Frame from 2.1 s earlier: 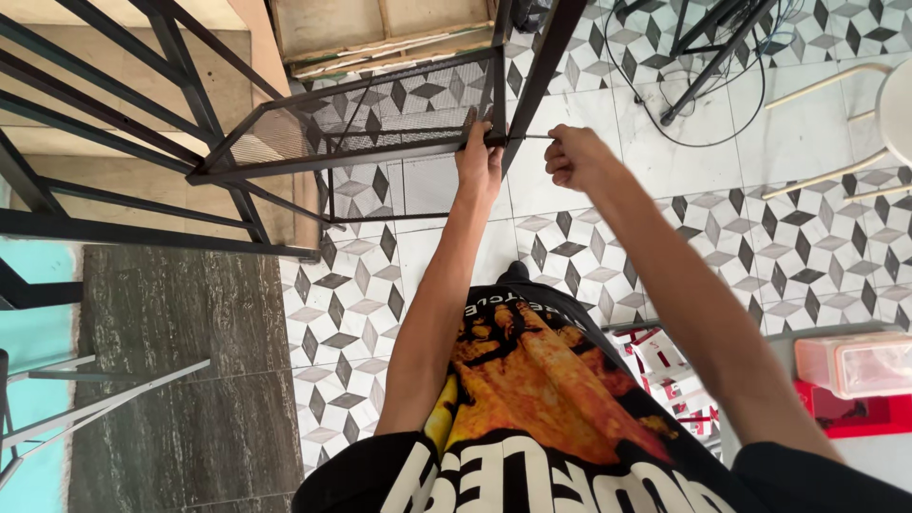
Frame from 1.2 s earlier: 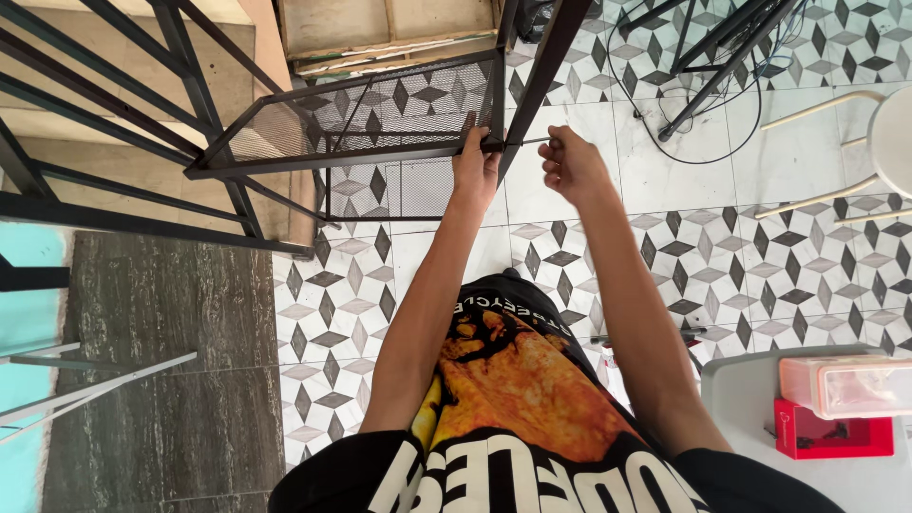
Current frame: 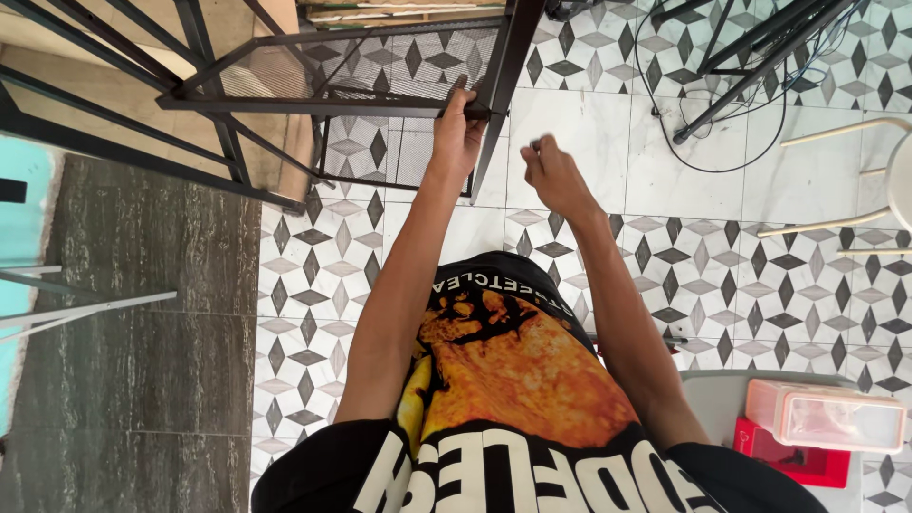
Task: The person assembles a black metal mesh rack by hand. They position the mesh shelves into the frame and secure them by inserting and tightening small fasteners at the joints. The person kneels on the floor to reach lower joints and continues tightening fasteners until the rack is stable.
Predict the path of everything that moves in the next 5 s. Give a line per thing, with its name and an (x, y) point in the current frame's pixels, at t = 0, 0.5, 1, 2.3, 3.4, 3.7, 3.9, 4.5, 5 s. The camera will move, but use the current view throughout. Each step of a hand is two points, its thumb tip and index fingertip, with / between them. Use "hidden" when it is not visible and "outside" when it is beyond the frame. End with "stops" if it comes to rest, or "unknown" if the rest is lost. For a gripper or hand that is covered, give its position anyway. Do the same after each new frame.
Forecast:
small hex key: (536, 145) (521, 119) (524, 116) (524, 119) (518, 124) (525, 119) stops
left hand: (468, 93)/(474, 97) (464, 95)/(465, 79) (468, 93)/(475, 95) (470, 95)/(474, 104) stops
right hand: (527, 147)/(532, 158) (520, 118)/(517, 125) (524, 114)/(517, 122) (524, 116)/(518, 126) (518, 121)/(507, 139) (532, 119)/(522, 142) (537, 117)/(522, 133) (527, 115)/(517, 133) (530, 113)/(517, 132)

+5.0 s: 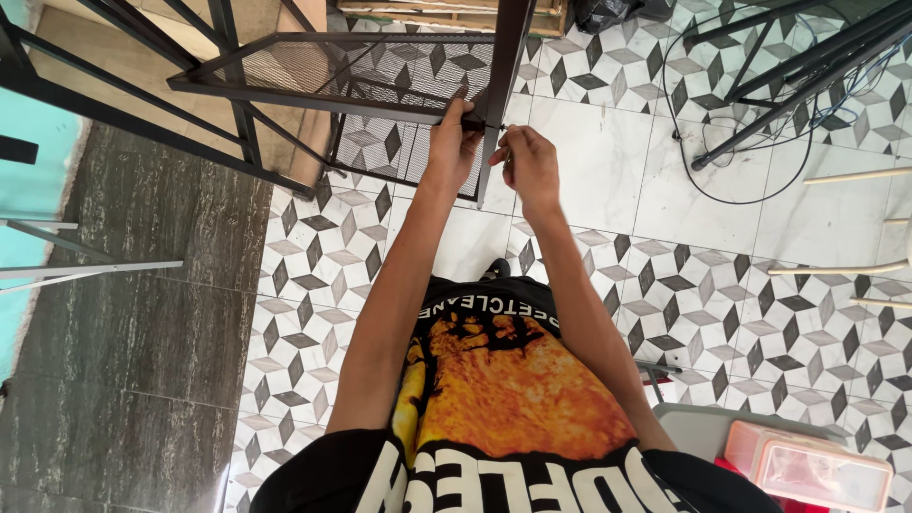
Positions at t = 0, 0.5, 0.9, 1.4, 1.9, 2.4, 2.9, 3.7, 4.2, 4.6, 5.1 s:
black metal mesh shelf: (349, 77) (349, 76) (360, 75) (364, 77) (362, 77) (361, 75) (359, 79) (357, 78) (358, 84) (370, 82) (366, 64)
small hex key: (510, 131) (510, 131) (516, 133) (524, 135) (522, 132) (521, 132) (521, 135) (518, 135) (521, 131) (529, 134) (537, 116)
small black bolt: (499, 127) (499, 128) (508, 131) stops
left hand: (465, 102)/(470, 108) (465, 102)/(470, 109) (479, 112)/(481, 100) (480, 106)/(484, 110) (479, 104)/(483, 110) (474, 103)/(480, 110) (475, 103)/(481, 110) (472, 104)/(476, 113) (474, 101)/(478, 111) (487, 107)/(490, 115) (486, 106)/(491, 107)
right hand: (514, 127)/(500, 144) (507, 136)/(503, 143) (513, 154)/(506, 161) (528, 137)/(518, 145) (528, 132)/(515, 143) (524, 128)/(517, 144) (523, 133)/(515, 145) (514, 137)/(527, 137) (528, 133)/(519, 126) (533, 120)/(525, 128) (530, 116)/(531, 129)

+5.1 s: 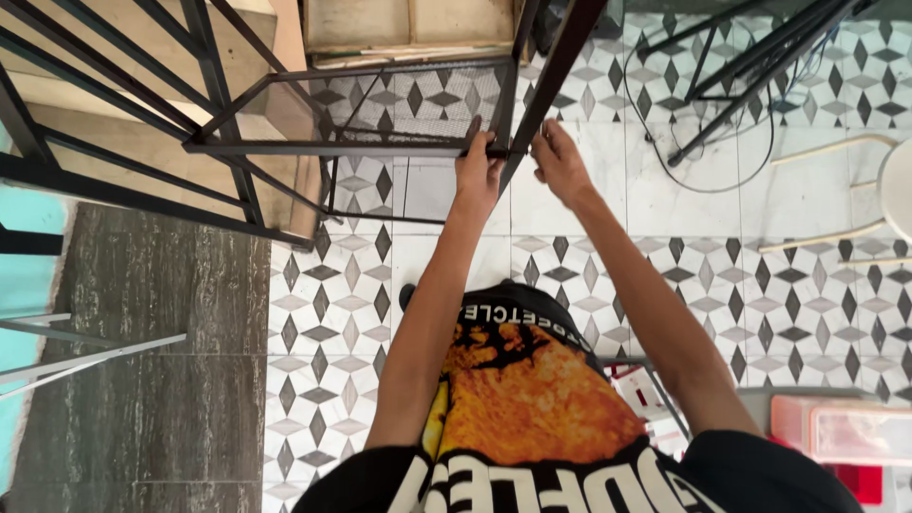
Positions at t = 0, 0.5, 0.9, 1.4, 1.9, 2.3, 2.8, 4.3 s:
small hex key: (543, 134) (535, 140) (539, 142) (530, 147) (528, 155) (529, 151) stops
right hand: (537, 135)/(539, 146) (534, 137)/(537, 137) (551, 125)/(533, 141) (533, 135)/(541, 153) (524, 169)/(525, 172) (528, 163)/(533, 159) (530, 159)/(531, 160) (538, 138)/(531, 141)

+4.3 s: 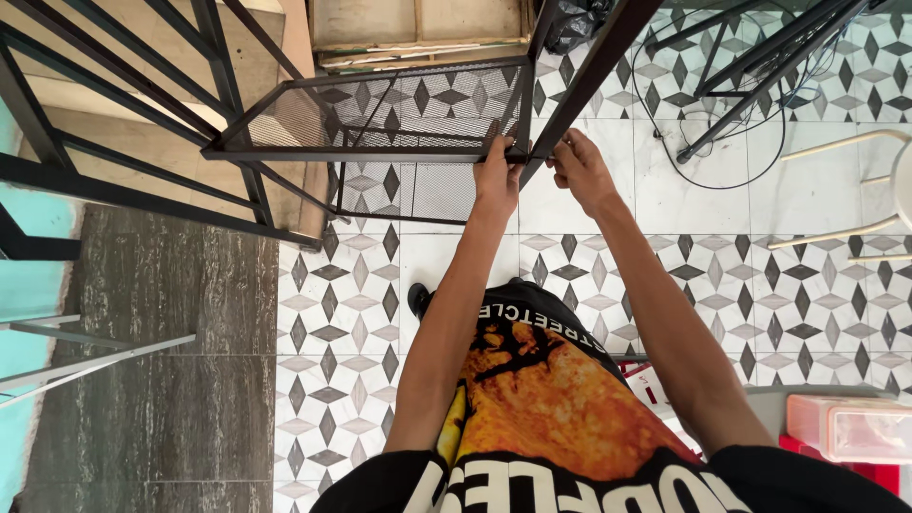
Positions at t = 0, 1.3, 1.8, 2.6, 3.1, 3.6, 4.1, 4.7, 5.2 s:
black metal mesh shelf: (385, 114) (383, 110) (381, 107) (378, 112) (392, 113) (433, 148) (431, 154) (427, 153) (420, 155)
small hex key: (556, 154) (550, 158) (551, 150) (546, 154) (551, 127) hidden hidden hidden hidden
small black bolt: (543, 158) (539, 155) (538, 147) (533, 152) (535, 141) (535, 150) (540, 146) (543, 134) (530, 128)
left hand: (506, 136)/(511, 139) (503, 136)/(507, 139) (502, 130)/(509, 132) (500, 132)/(506, 131) (494, 130)/(501, 131) (478, 148)/(481, 145) (475, 159)/(474, 165) (471, 160)/(469, 170) (469, 164)/(470, 168)
right hand: (557, 141)/(550, 144) (555, 153)/(557, 159) (545, 166)/(547, 159) (545, 143)/(552, 157) (554, 142)/(550, 137) (571, 173)/(563, 181) (555, 142)/(547, 152) (564, 128)/(552, 138) (546, 123)/(535, 139)

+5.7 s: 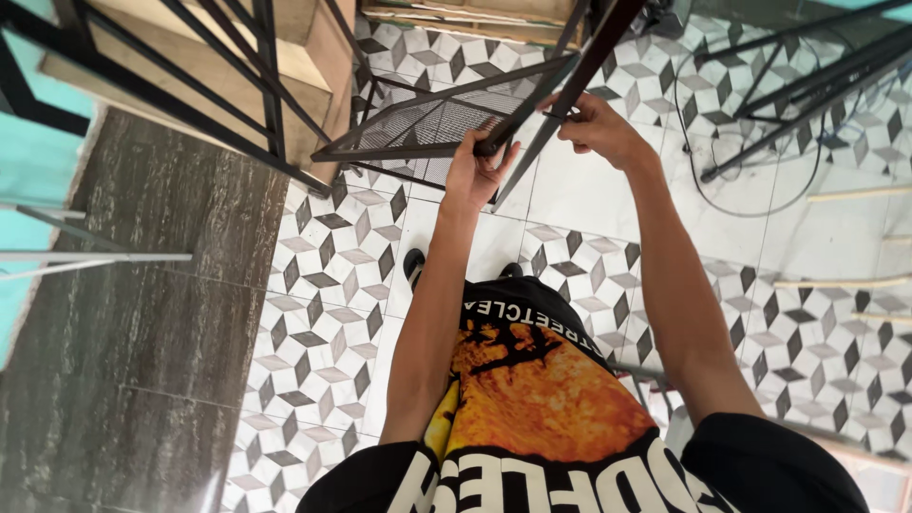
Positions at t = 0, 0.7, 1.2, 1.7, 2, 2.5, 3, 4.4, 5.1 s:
black metal mesh shelf: (442, 120) (431, 122) (437, 126) (441, 121) (443, 120) (434, 129) (423, 157) (442, 156) (448, 164)
left hand: (479, 132)/(483, 141) (470, 131)/(476, 142) (479, 132)/(481, 145) (482, 131)/(486, 141) (481, 132)/(487, 142) (484, 151)/(488, 151) (448, 203)/(453, 204) outside outside
right hand: (562, 135)/(544, 109) (577, 98)/(545, 103) (568, 103)/(542, 117) (571, 110)/(569, 131) (575, 111)/(575, 130) (592, 152)/(582, 178) (509, 150)/(498, 176) (459, 113)/(458, 139) (473, 117)/(469, 141)

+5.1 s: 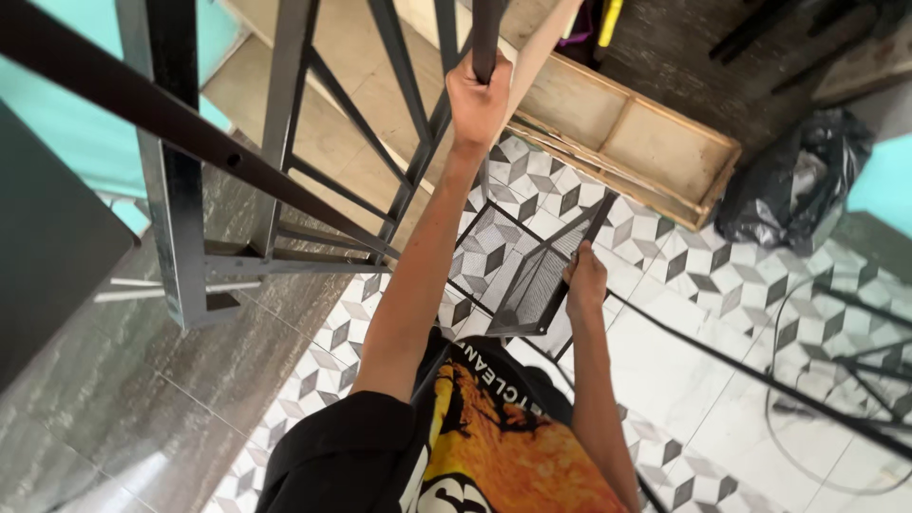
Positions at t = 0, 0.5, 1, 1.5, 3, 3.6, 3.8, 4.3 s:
black metal mesh shelf: (549, 274) (554, 273) (563, 281) (577, 288) (547, 273) (537, 272) (533, 263) (539, 243)
left hand: (501, 59)/(502, 68) (504, 28)/(492, 30) outside/(484, 4) (497, 78)/(455, 57) (511, 294)/(502, 289) (508, 289)/(493, 269) (507, 280)/(490, 260) (516, 265)/(493, 247)
right hand: (587, 241)/(577, 261) (586, 245)/(574, 263) (595, 260)/(581, 277) (597, 273)/(577, 285) (643, 419)/(631, 428) (685, 350)/(665, 353) (681, 343)/(665, 347) (715, 320)/(699, 325)

